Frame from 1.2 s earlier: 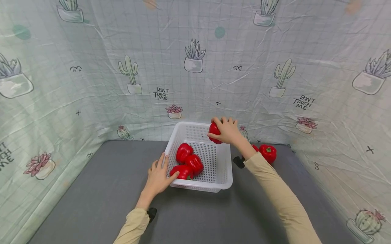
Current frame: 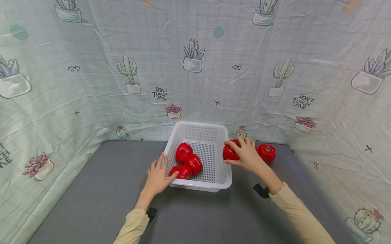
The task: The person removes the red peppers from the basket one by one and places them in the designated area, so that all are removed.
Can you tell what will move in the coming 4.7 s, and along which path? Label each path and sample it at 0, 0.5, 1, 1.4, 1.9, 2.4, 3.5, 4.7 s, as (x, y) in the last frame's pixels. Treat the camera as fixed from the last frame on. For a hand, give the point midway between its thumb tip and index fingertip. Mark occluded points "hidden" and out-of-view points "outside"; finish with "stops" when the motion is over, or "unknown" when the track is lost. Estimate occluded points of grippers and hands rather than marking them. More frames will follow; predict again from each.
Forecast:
red bell pepper: (232, 152) (240, 160) (249, 166) stops
right hand: (224, 153) (233, 160) (244, 166) (247, 167) stops

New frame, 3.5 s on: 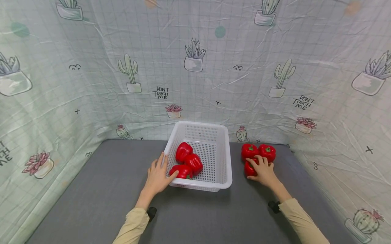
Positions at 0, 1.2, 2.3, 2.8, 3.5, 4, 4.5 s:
right hand: (247, 168) (247, 167) (228, 157) (212, 142) (193, 136) (190, 142) (190, 151)

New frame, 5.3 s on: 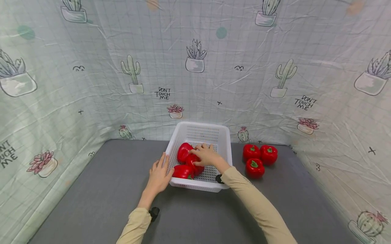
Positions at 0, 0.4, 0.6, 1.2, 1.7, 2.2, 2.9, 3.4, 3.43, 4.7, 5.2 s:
red bell pepper: (195, 165) (194, 164) (194, 164) (196, 161) (197, 161) (198, 162) (197, 160) (199, 155) (200, 155) (222, 160) (232, 168)
right hand: (190, 160) (191, 164) (192, 164) (193, 163) (194, 165) (195, 164) (193, 160) (195, 156) (195, 156) (215, 162) (225, 168)

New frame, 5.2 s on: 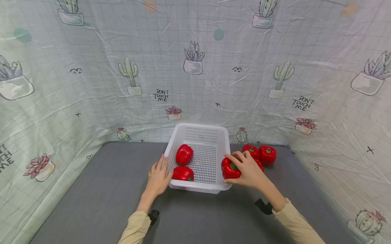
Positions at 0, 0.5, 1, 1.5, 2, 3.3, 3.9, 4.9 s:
red bell pepper: (231, 169) (243, 169) (252, 174) (261, 179) (270, 178) (273, 171) stops
right hand: (224, 169) (235, 172) (245, 175) (256, 181) (265, 180) (271, 172) (268, 170) (271, 172)

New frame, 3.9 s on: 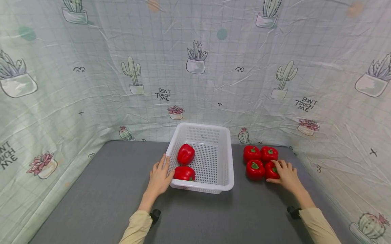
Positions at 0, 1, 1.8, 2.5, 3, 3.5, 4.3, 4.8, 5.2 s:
right hand: (269, 171) (272, 173) (271, 172) (263, 167) (250, 162) (239, 150) (213, 130) (200, 128) (197, 131)

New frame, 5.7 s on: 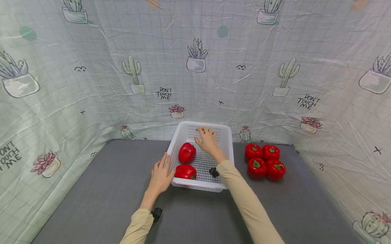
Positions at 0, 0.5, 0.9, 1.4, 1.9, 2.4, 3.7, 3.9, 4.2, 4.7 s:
right hand: (194, 134) (190, 142) (189, 147) (188, 148) (187, 149) (185, 149) (183, 153) stops

